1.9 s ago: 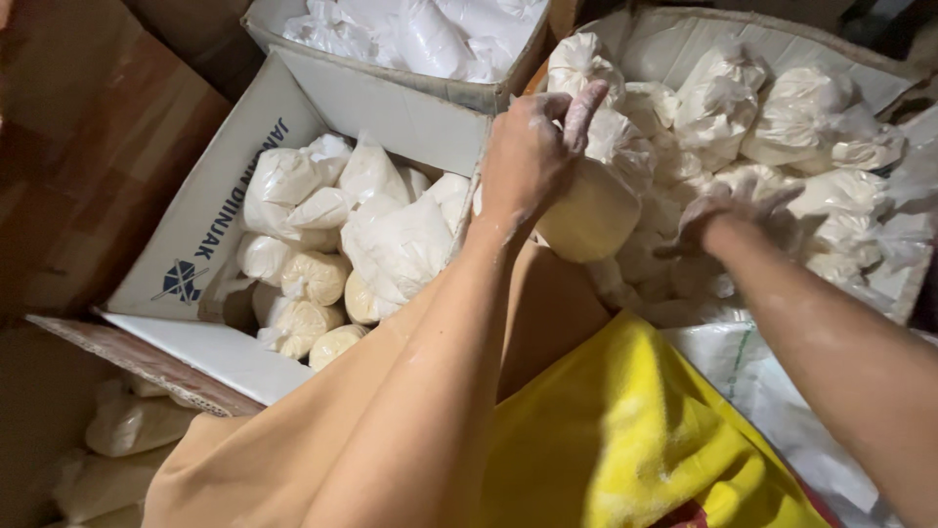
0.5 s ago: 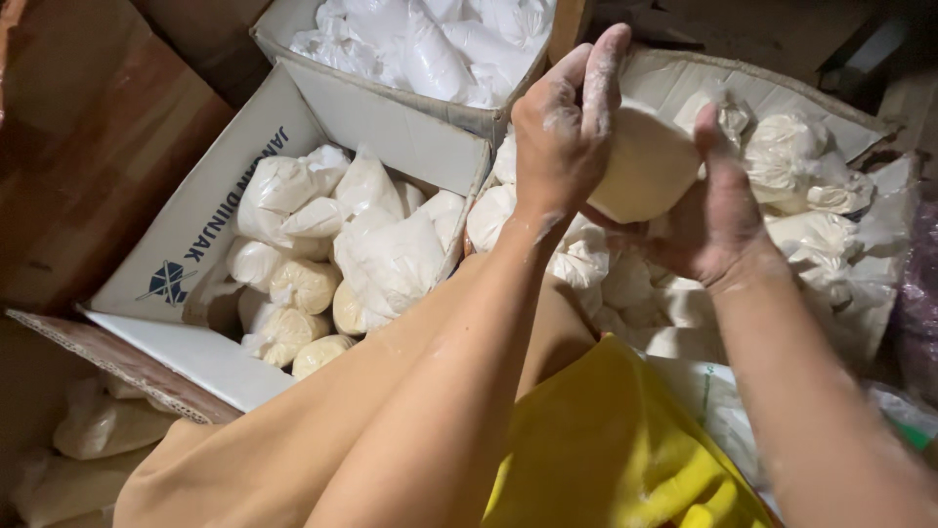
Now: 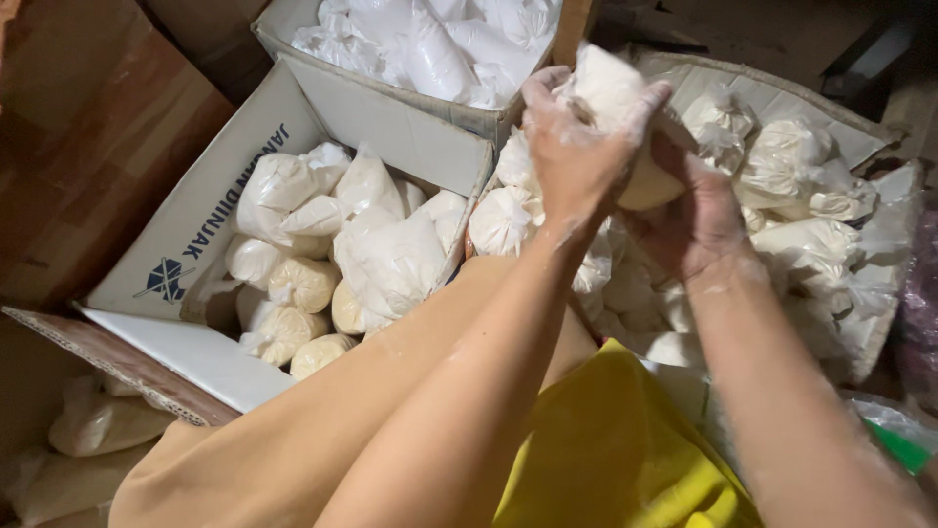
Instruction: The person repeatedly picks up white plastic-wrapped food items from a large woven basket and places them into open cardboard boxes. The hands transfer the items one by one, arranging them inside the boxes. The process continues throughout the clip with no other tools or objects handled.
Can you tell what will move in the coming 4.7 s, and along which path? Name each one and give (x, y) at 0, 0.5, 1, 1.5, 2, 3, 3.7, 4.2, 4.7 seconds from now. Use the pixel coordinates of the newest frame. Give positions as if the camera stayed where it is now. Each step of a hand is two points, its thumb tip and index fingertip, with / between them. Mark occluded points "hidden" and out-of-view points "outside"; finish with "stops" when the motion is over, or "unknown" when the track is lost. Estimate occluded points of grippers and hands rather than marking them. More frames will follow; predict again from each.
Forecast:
knotted bag of white flour: (623, 125) (659, 93) (762, 109) (745, 215) (731, 276) stops
left hand: (662, 91)/(559, 78) (682, 92)/(617, 70) (666, 113)/(588, 91) (633, 121)/(568, 97) (599, 121)/(541, 103) (575, 126)/(527, 117) (708, 293)/(695, 288) (713, 314)/(697, 317) (705, 312)/(678, 312)
right hand: (660, 142)/(637, 124) (730, 104)/(679, 109) (780, 131)/(784, 101) (776, 230)/(763, 182) (753, 270)/(729, 244) (641, 347)/(627, 320) (680, 264)/(686, 231) (710, 181)/(720, 131) (697, 160)/(684, 133)

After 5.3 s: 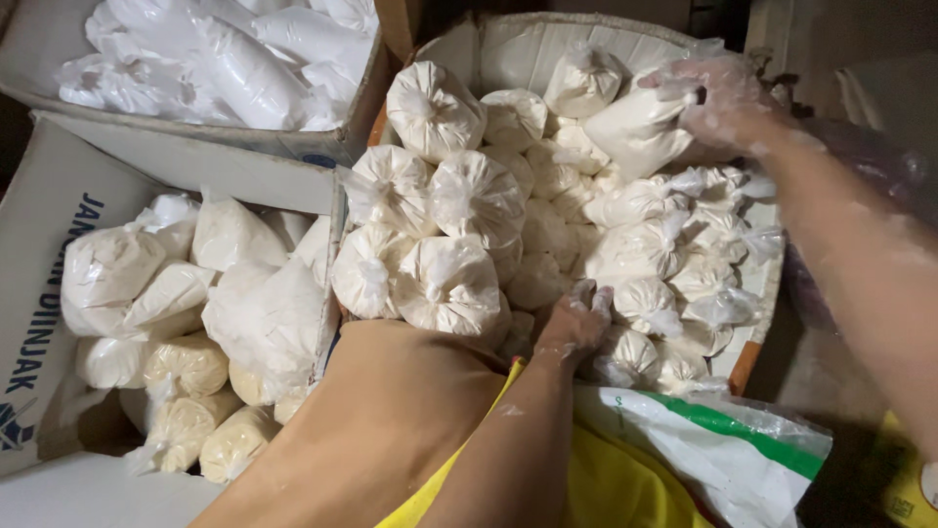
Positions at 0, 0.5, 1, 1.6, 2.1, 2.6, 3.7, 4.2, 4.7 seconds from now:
knotted bag of white flour: (642, 129) (645, 164) (629, 170) (636, 171) (636, 171) (636, 171) (636, 171) (636, 171) hidden
knotted bag of white flour: (583, 81) (583, 81) (583, 81) (583, 81) (583, 81) (583, 81) (566, 86) (577, 133) (559, 226)
left hand: (607, 290)/(590, 284) (605, 296)/(586, 290) (605, 294)/(587, 288) (601, 284)/(586, 280) (604, 281)/(592, 279) (599, 284)/(585, 282) (611, 291)/(605, 292) (593, 290)/(581, 291) (562, 275)/(557, 279)
right hand: (691, 116)/(656, 77) (678, 160)/(658, 138) (661, 172)/(646, 156) (642, 139)/(629, 104) (640, 110)/(633, 95) (659, 116)/(650, 107) (585, 98)/(591, 72) (605, 136)/(611, 107) (565, 231)/(586, 201)

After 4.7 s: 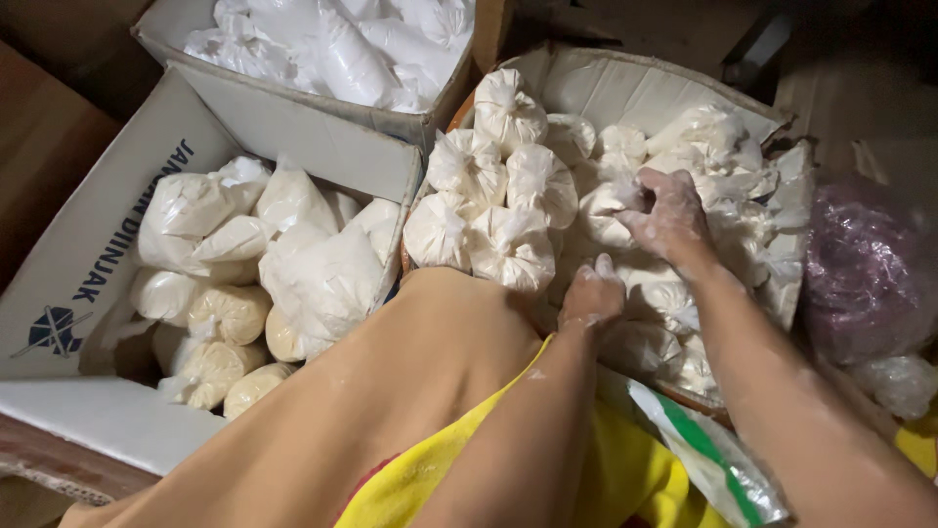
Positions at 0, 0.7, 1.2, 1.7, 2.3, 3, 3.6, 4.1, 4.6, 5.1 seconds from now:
knotted bag of white flour: (334, 279) (334, 279) (334, 279) (334, 279) (334, 279) (322, 281) (287, 284) (233, 172) outside (571, 67)
left hand: (607, 256)/(597, 267) (590, 276)/(584, 279) (596, 276)/(590, 279) (568, 212)/(567, 198) (231, 228)/(232, 217) (315, 315)/(338, 327) (294, 302)/(309, 313) (223, 208)/(236, 213) (433, 66)/(400, 81) (566, 143)/(536, 114)
right hand: (616, 218)/(638, 195) (621, 295)/(598, 273) (609, 314)/(598, 290) (585, 259)/(575, 218) (276, 258)/(265, 242) (300, 290)/(328, 258) (263, 266)/(301, 266) (232, 166)/(207, 199) (426, 52)/(396, 40) (610, 90)/(576, 78)

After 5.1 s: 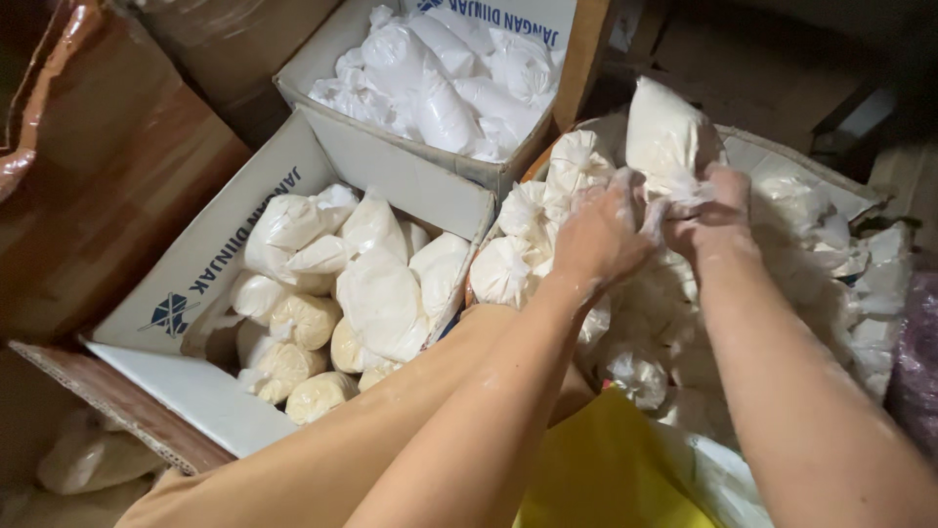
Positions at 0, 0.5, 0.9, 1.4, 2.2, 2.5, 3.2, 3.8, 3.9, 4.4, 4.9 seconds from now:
knotted bag of white flour: (667, 135) (661, 200) (643, 186) (634, 180) (644, 179) (644, 179) hidden hidden hidden hidden hidden
plump bag of white flour: (381, 301) (381, 301) (381, 301) (381, 301) (381, 301) (381, 301) (381, 301) (385, 333) (386, 333) (387, 318) (381, 320)
left hand: (661, 203)/(633, 174) (652, 217)/(668, 184) (660, 192)/(663, 181) (645, 190)/(642, 167) (345, 282)/(317, 269) (352, 338)/(335, 340) (374, 355)/(374, 354) (375, 342)/(388, 350) (367, 338)/(383, 344) (333, 296)/(355, 290) (332, 329)/(358, 317)
right hand: (705, 158)/(671, 145) (692, 198)/(669, 198) (689, 184)/(656, 202) (655, 178)/(625, 197) (678, 200)/(681, 195) (681, 163)/(701, 141) (339, 232)/(341, 207) (337, 303)/(346, 271) (335, 309)/(343, 268) (327, 298)/(348, 250) (337, 313)/(350, 272)

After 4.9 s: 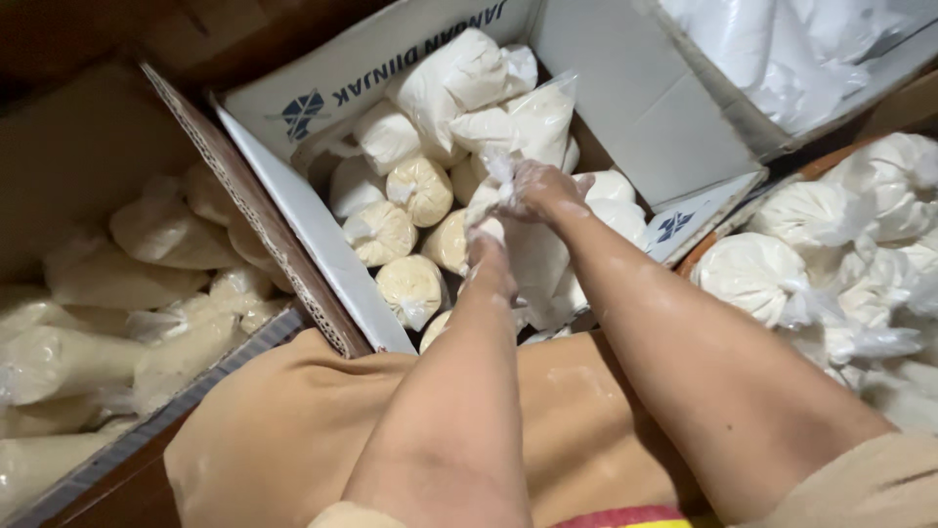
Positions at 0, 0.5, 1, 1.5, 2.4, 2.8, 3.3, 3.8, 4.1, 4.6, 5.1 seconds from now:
plump bag of white flour: (528, 242) (495, 230) (333, 38) hidden hidden hidden hidden hidden hidden hidden hidden
pointed bag of white flour: (539, 122) (539, 122) (539, 122) (539, 122) (539, 122) (539, 122) (539, 122) (539, 122) (539, 122) (539, 122) (535, 146)
left hand: (472, 224)/(496, 224) (437, 237)/(477, 223) (192, 76)/(313, 9) outside (294, 22)/(318, 26) (415, 116)/(426, 112) (448, 161)/(457, 160) (466, 168)/(462, 170) (471, 178)/(476, 178) (483, 200)/(490, 206) (493, 196)/(486, 200)
right hand: (493, 212)/(521, 173) (496, 193)/(517, 173) (386, 28)/outside unknown

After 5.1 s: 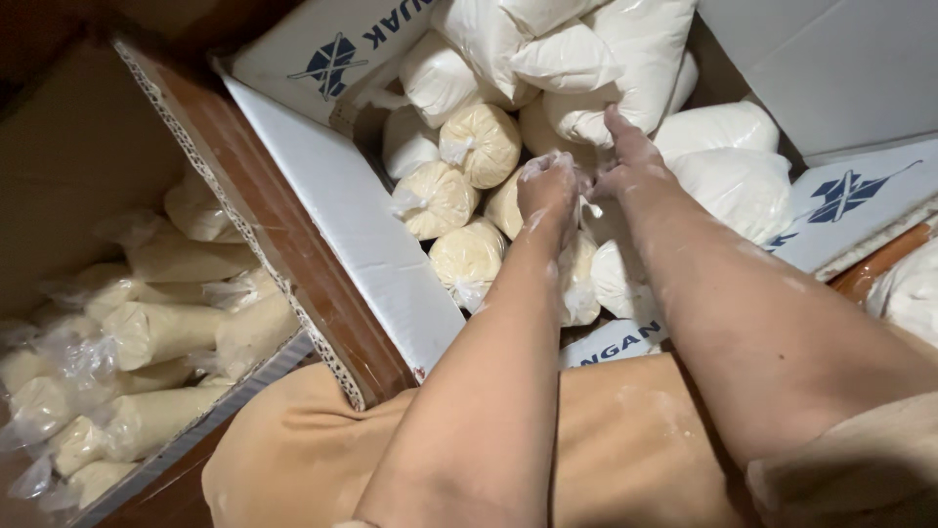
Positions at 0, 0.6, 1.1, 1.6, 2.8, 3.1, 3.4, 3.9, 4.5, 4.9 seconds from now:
pointed bag of white flour: (627, 70) (666, 189) hidden hidden hidden hidden hidden hidden hidden hidden
left hand: (566, 153)/(557, 156) (538, 147)/(603, 159) (292, 84)/(375, 15) unknown
right hand: (613, 107)/(600, 136) (625, 127)/(629, 132) (402, 110)/outside unknown

